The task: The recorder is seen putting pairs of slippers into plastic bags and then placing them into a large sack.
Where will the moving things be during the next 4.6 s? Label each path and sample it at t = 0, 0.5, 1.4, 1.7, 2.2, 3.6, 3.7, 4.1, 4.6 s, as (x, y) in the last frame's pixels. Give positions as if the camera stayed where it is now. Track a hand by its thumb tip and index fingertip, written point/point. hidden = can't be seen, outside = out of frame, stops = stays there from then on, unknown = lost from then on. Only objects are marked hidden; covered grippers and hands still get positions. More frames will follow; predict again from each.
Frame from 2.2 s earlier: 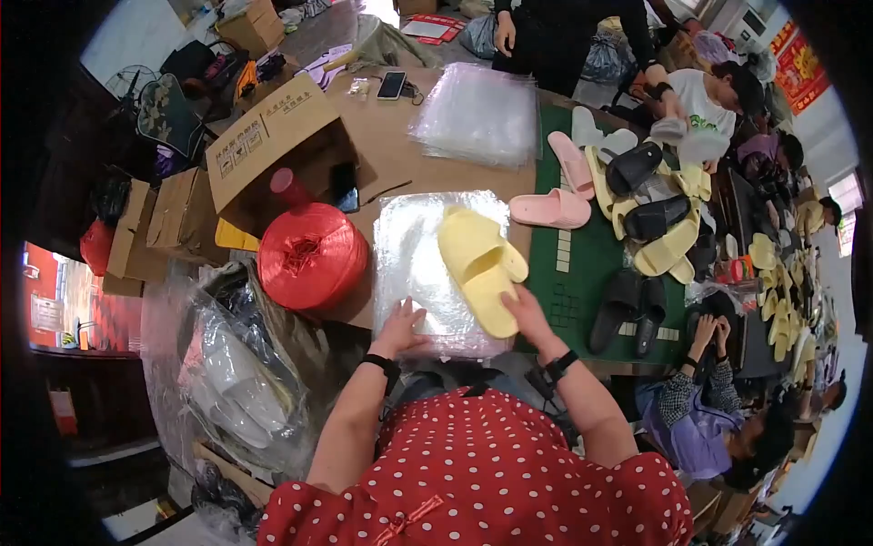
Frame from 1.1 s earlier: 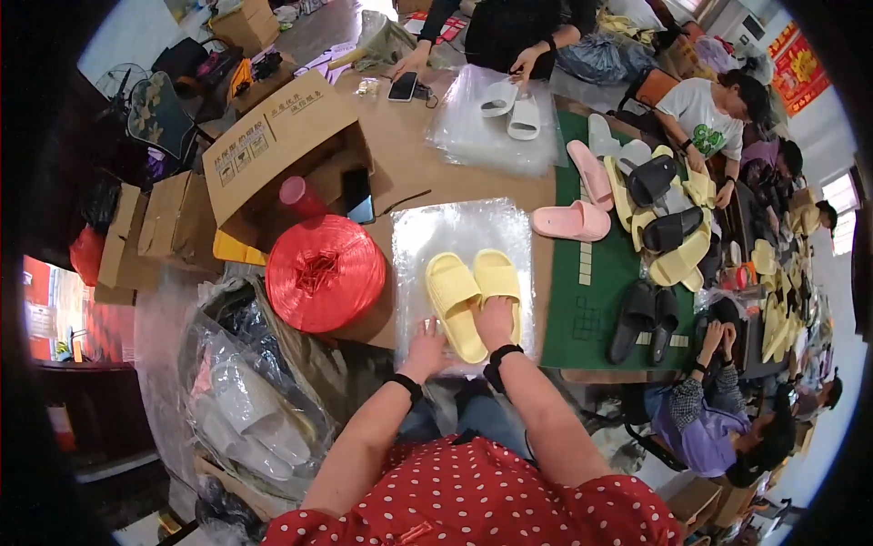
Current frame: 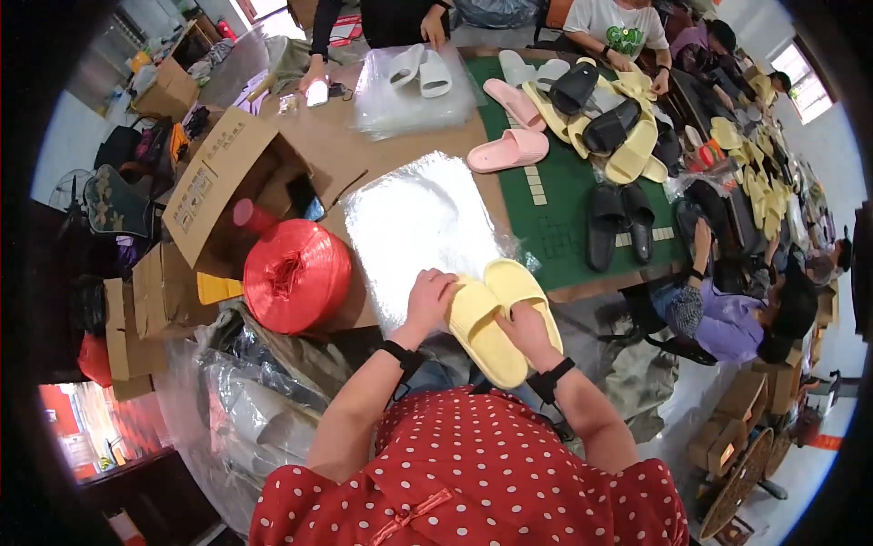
pair of yellow slippers: (502, 321) (442, 240) (441, 237) (441, 245) (253, 368) (292, 436) (300, 460) (300, 472) (300, 472)
clear plastic bag: (426, 246) (423, 247) (436, 247) (442, 254) (268, 379) (291, 434) (299, 459) (299, 472) (299, 472)
large green woven sack: (280, 403) (280, 403) (280, 403) (280, 403) (280, 403) (294, 386) (304, 390) stops
bagged pair of white slippers: (266, 426) (266, 426) (266, 426) (266, 426) (266, 426) (266, 426) (266, 426) (296, 466) hidden
left hand: (453, 286)/(453, 281) (466, 310)/(469, 303) (422, 278)/(402, 276) (434, 278)/(421, 275) (285, 449)/(268, 444) (304, 502)/(296, 499) (311, 506)/(305, 503) (290, 500)/(285, 494) (289, 506)/(284, 506)
right hand: (497, 316)/(513, 317) (448, 256)/(462, 250) (478, 263)/(483, 266) (477, 263)/(479, 273) (289, 351)/(274, 336) (330, 460)/(317, 464) (345, 473)/(334, 474) (310, 477)/(262, 459) (350, 430)/(328, 435)

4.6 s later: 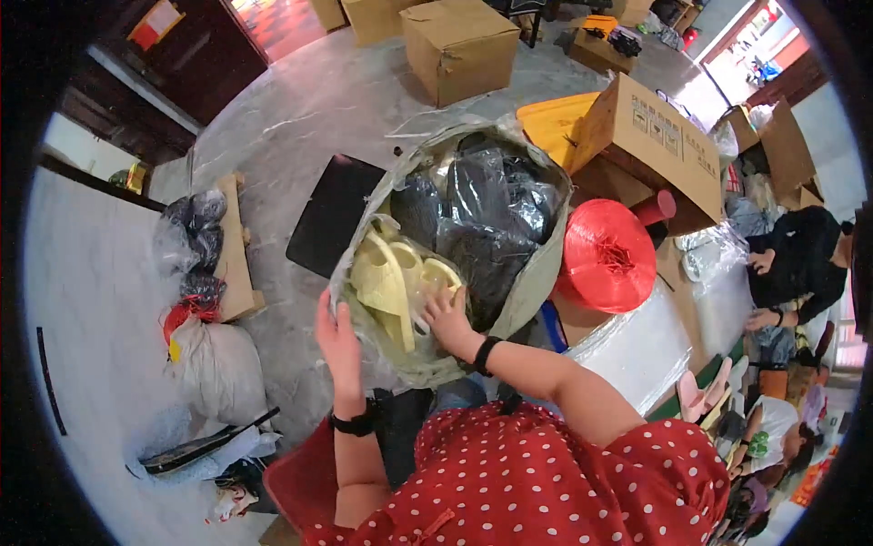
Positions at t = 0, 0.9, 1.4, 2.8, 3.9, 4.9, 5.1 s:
pair of black slippers: (651, 478) (651, 478) (651, 478) (643, 486) (624, 394) (608, 465) (599, 445)
left hand: (343, 306)/(330, 289) (483, 327)/(516, 300) (498, 323)/(526, 289) (589, 394)/(613, 374) (574, 388)/(594, 372) (592, 388)/(596, 383) (611, 382)/(609, 379)
right hand: (441, 334)/(426, 309) (580, 279)/(574, 268) (570, 294)/(572, 273) (638, 499)/(637, 501) (622, 403)/(619, 410) (602, 478)/(599, 486) (596, 460)/(594, 470)

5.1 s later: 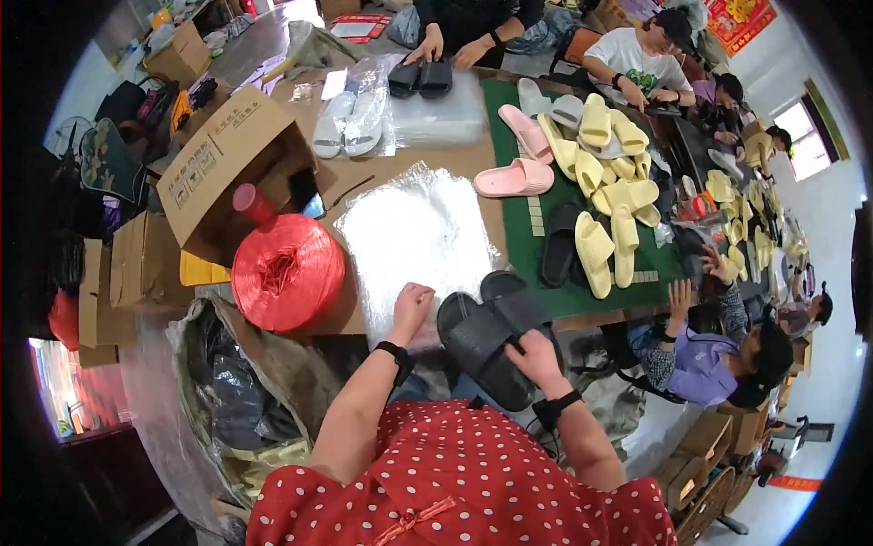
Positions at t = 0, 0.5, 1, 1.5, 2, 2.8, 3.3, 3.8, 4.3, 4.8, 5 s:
pair of black slippers: (495, 334) (470, 300) (431, 248) (434, 258) (421, 265) (239, 407) stops
pair of yellow slippers: (607, 250) (607, 250) (607, 250) (607, 250) (607, 250) (607, 250) (607, 250) (599, 249) (559, 225) (438, 257) (442, 258)
clear plastic bag: (416, 253) (424, 259) (426, 257) (431, 265) (422, 272) (239, 407) stops
left hand: (432, 293)/(431, 292) (463, 304)/(464, 301) (423, 314)/(424, 309) (425, 304)/(398, 303) (404, 309)/(404, 303) (258, 446)/(234, 449) (271, 402)/(245, 405) (396, 352)/(364, 328) (431, 323)/(419, 297) (427, 333)/(421, 307) (425, 333)/(426, 305)
right hand: (508, 348)/(523, 349) (476, 308)/(488, 308) (441, 302)/(448, 271) (479, 291)/(489, 286) (476, 287)/(471, 292) (344, 422)/(328, 408) (547, 285)/(553, 278) (603, 252)/(616, 249) (559, 236)/(569, 218) (438, 279)/(449, 263) (449, 268)/(457, 259)

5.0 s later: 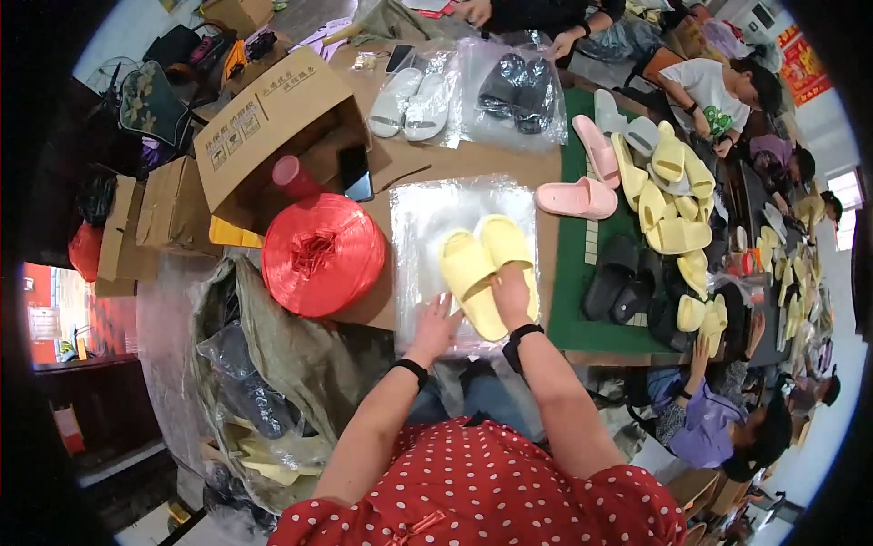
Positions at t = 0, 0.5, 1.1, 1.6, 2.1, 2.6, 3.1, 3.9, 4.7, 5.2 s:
pair of yellow slippers: (488, 274) (566, 346) (552, 372) (545, 369) (521, 365) (497, 335) (471, 259) (469, 258) (239, 409) (258, 381)
clear plastic bag: (461, 265) (460, 265) (461, 258) (461, 260) (463, 268) (463, 275) (480, 268) (466, 268) (250, 419) (265, 388)
left hand: (452, 338)/(460, 310) (458, 306)/(457, 301) (464, 313)/(462, 299) (473, 316)/(470, 309) (471, 304)/(473, 300) (490, 340)/(503, 325) (474, 352)/(483, 336) (447, 297)/(430, 292) (252, 458)/(245, 451) (311, 400)/(253, 392)
right hand: (492, 278)/(500, 271) (573, 352)/(578, 346) (557, 382)/(565, 372) (552, 380)/(561, 375) (523, 374)/(531, 367) (500, 335)/(507, 330) (478, 321)/(487, 297) (491, 298)/(495, 309) (280, 440)/(275, 415) (337, 423)/(334, 420)

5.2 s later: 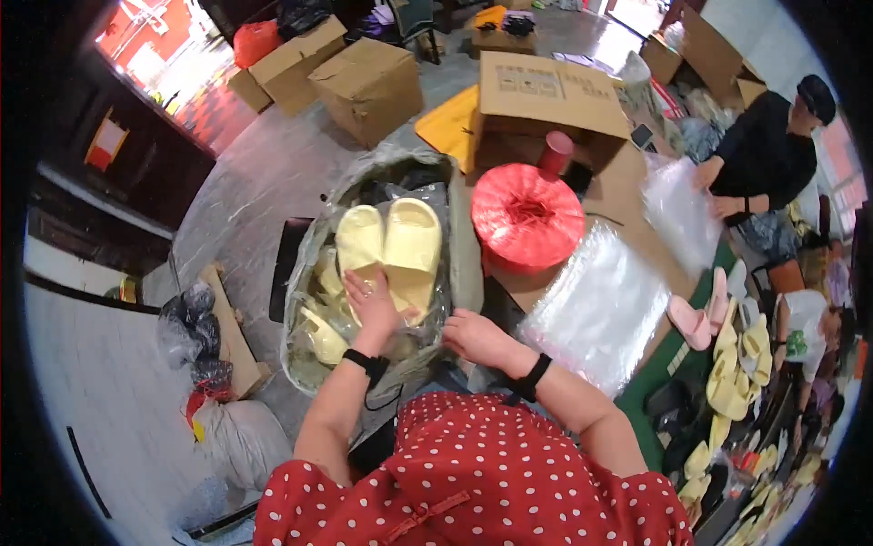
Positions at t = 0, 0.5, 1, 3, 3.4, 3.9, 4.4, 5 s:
pair of yellow slippers: (389, 259) (371, 261) (402, 274) stops
pair of black slippers: (674, 412) (674, 412) (666, 401) (604, 397) (597, 393) (607, 344) (617, 298) (605, 304)
left hand: (418, 312)/(376, 263) (362, 289)/(344, 255) (564, 347)/(576, 323) (591, 332)/(590, 333) (597, 344)/(610, 332) (606, 375)/(625, 373) (585, 328)/(581, 304) (579, 329)/(565, 311)
right hand: (450, 344)/(450, 340) (593, 351)/(598, 341) (667, 402)/(677, 409) (598, 411)/(607, 414) (594, 397)/(603, 399) (602, 355)/(607, 356) (574, 395)/(569, 402) (602, 349)/(610, 353)

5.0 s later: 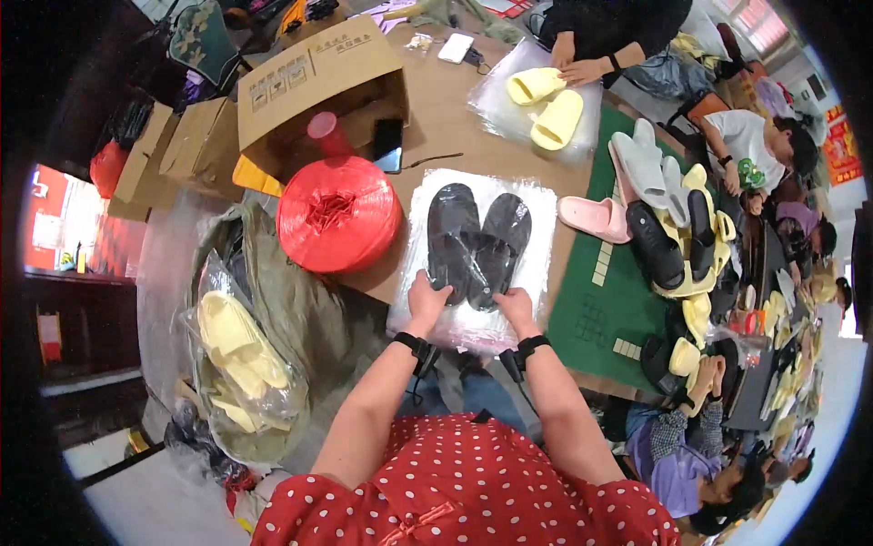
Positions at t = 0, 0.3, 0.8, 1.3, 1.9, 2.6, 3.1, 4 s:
pair of black slippers: (476, 246) (473, 243) (225, 325) (230, 355) (251, 371) (238, 381) stops
pair of yellow slippers: hidden hidden hidden hidden hidden (686, 358) (651, 322) (527, 283)
clear plastic bag: (473, 259) (464, 261) (231, 348) (233, 361) (252, 371) (238, 381) stops
large green woven sack: (266, 332) (266, 332) (266, 332) (250, 343) (263, 331) stops
left hand: (452, 290)/(431, 278) (443, 286)/(425, 270) (222, 401)/(212, 388) (270, 373)/(215, 379) (292, 398)/(245, 390) (433, 344)/(428, 300) (450, 330)/(442, 294) (451, 334)/(448, 297)
right hand: (495, 294)/(512, 291) (500, 300)/(504, 297) (292, 369)/(294, 339) (296, 348)/(295, 314) (308, 345)/(311, 313) (629, 345)/(640, 342) (658, 334)/(683, 328) (526, 286)/(537, 276)

